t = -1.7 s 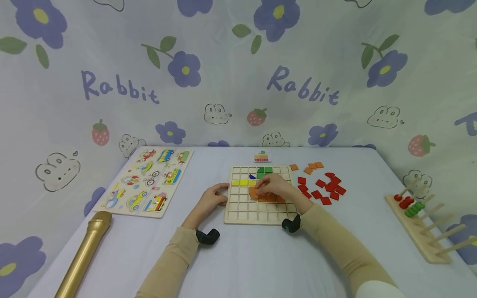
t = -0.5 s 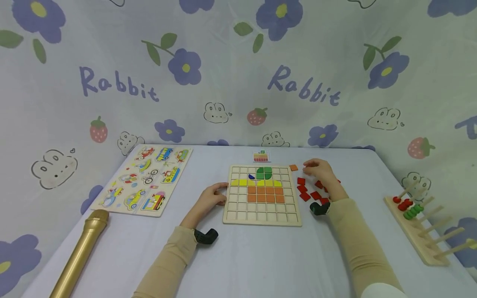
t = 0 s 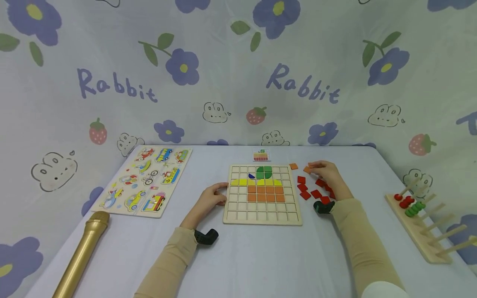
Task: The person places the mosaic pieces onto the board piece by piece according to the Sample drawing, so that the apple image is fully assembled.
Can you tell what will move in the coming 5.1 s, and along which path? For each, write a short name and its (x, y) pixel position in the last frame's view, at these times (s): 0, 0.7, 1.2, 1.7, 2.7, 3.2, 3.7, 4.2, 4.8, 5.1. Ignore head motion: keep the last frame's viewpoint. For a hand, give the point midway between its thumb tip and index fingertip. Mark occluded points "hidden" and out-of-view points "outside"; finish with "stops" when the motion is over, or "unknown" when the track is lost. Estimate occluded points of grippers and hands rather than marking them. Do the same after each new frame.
orange square tile: (307, 170) (307, 171) (307, 170) (290, 167) (244, 187) stops
right hand: (308, 167) (305, 171) (305, 169) (287, 165) (240, 185) (238, 188) (246, 181) (293, 164) (291, 168) (292, 169)

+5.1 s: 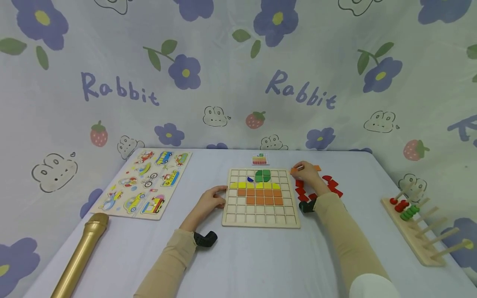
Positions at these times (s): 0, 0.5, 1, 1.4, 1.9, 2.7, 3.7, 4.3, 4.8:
orange square tile: (294, 171) (286, 168) (254, 178) (242, 196) (241, 200) stops
orange square tile: (317, 168) (317, 168) (317, 168) (317, 168) (317, 168) (317, 168) (317, 168) (317, 171) (306, 164)
right hand: (291, 172) (282, 165) (251, 177) (239, 195) (238, 200) (289, 169) (314, 170) (314, 172) (303, 162)

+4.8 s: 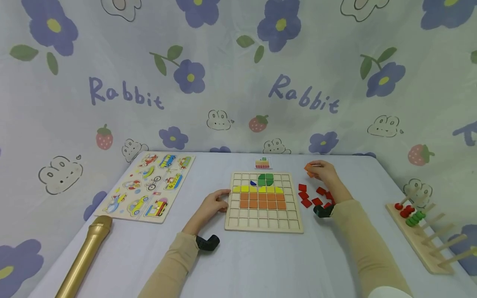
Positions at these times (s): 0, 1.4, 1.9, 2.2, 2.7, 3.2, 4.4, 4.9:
orange square tile: (309, 168) (236, 195) stops
orange square tile: (312, 175) (312, 175) (312, 175) (312, 175) (312, 175) (311, 174) (236, 199) (235, 204)
right hand: (306, 166) (232, 194) (240, 186) (265, 173) (304, 167) (307, 173) (233, 199) (231, 203)

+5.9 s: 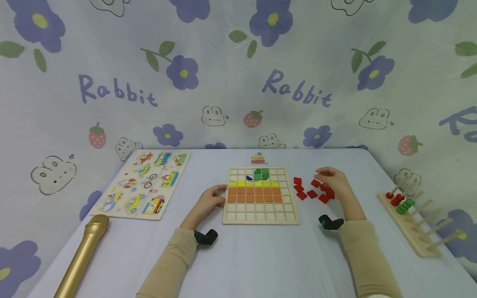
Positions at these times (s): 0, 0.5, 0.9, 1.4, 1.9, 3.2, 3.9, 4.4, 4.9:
red square tile: (334, 190) (334, 190) (334, 190) (320, 175) (254, 185) (231, 207) stops
right hand: (313, 174) (337, 185) (333, 190) (317, 175) (251, 182) (239, 195) (293, 176) (293, 183) (287, 177)

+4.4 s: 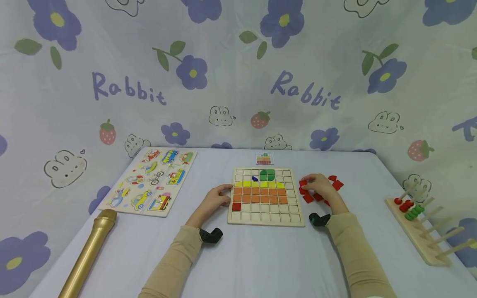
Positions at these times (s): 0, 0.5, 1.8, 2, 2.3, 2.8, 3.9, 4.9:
red square tile: (303, 183) (296, 179) (246, 207) stops
red square tile: (303, 190) (303, 190) (303, 190) (303, 190) (303, 190) (303, 190) (266, 197) (256, 207)
right hand: (299, 184) (293, 178) (247, 201) (263, 192) (293, 185) (301, 193) (262, 197) (277, 195)

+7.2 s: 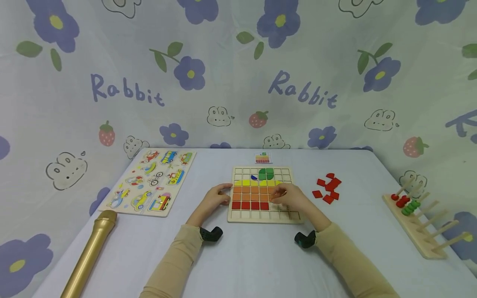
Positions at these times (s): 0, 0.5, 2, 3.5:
red square tile: (317, 195) hidden (280, 204) (273, 206)
right hand: (268, 200) (305, 190) (277, 201) (333, 196)

